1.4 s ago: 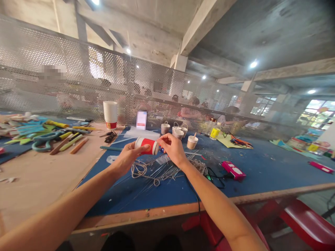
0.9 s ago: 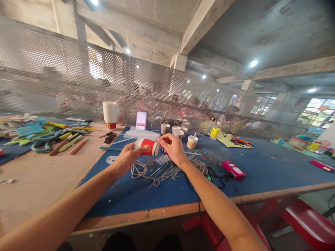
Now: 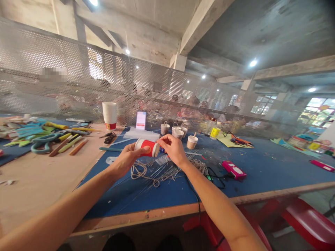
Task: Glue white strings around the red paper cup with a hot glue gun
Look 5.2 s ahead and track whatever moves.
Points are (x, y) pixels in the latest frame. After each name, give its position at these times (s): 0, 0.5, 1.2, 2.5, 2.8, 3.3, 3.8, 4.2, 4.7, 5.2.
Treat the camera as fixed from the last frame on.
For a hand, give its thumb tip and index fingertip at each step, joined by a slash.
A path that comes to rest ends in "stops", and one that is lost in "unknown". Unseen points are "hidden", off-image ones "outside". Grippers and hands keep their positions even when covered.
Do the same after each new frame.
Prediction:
left hand: (151, 148)/(151, 148) (151, 149)/(151, 148) (151, 149)/(151, 148) (149, 146)/(150, 147) (148, 146)/(150, 147) (147, 146)/(149, 146) stops
right hand: (157, 140)/(159, 143) (158, 140)/(159, 143) (159, 141)/(160, 143) (160, 141)/(161, 144) (159, 141)/(161, 144) (159, 141)/(161, 145) (159, 141)/(161, 145) (159, 142)/(161, 145) (159, 142)/(161, 146) (164, 140)/(162, 141)

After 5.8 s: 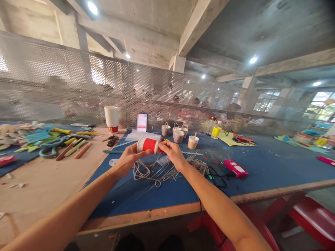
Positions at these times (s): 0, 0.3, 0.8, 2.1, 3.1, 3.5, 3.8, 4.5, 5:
red and white paper cup: (148, 146) (147, 150) (145, 149) (138, 142) stops
blue hot glue gun: hidden hidden hidden hidden (179, 147) (176, 134) (173, 136) (164, 151) (164, 152)
left hand: (152, 153)/(153, 145) (148, 144)/(151, 147) (146, 146)/(147, 146) (141, 140)/(141, 141) (139, 140)/(138, 140) (141, 141)/(142, 142) stops
right hand: (159, 144)/(158, 148) (157, 147)/(156, 151) (160, 147)/(159, 145) (161, 153)/(158, 152) (175, 144)/(178, 149) (173, 142)/(171, 140) (167, 143)/(165, 143) (161, 158)/(166, 158) (161, 158)/(167, 158)

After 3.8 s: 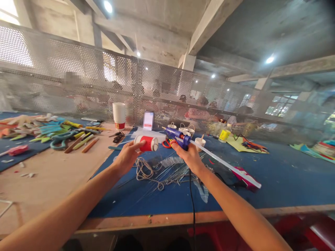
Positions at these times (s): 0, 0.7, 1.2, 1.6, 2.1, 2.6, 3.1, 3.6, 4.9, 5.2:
blue hot glue gun: (179, 138) (169, 153) (169, 154) (168, 154) (168, 155) (168, 155) (168, 155) (169, 154) (172, 152) (172, 151)
right hand: (173, 145)/(171, 144) (166, 160)/(171, 161) (166, 160)/(172, 161) (165, 161)/(171, 162) (165, 162)/(171, 162) (165, 162)/(171, 162) (165, 161)/(172, 162) (166, 160)/(172, 161) (168, 157)/(173, 159) (168, 157)/(171, 157)

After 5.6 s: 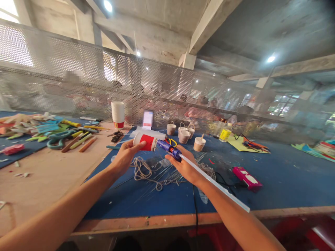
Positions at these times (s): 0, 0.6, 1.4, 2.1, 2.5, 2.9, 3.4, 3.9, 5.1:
blue hot glue gun: (171, 150) (172, 149) (179, 147) (180, 155) (177, 155) hidden hidden hidden hidden
right hand: (167, 156)/(170, 155) (168, 155)/(171, 156) (174, 150)/(176, 155) (177, 152)/(183, 162) (177, 149)/(179, 152) (154, 152)/(159, 153) (159, 140)/(161, 143) stops

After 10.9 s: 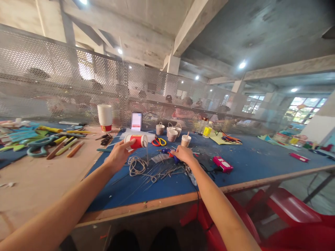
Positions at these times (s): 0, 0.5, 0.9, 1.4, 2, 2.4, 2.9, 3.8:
blue hot glue gun: (167, 151) (172, 143) (174, 134) (180, 142) (159, 135) (154, 142) (159, 148) (156, 150)
right hand: (172, 151)/(177, 154) (171, 143)/(176, 150) (175, 136)/(173, 138) (173, 147)/(174, 150) (153, 138)/(155, 149) (150, 147)/(153, 152) (155, 152)/(159, 154) (153, 155)/(159, 156)

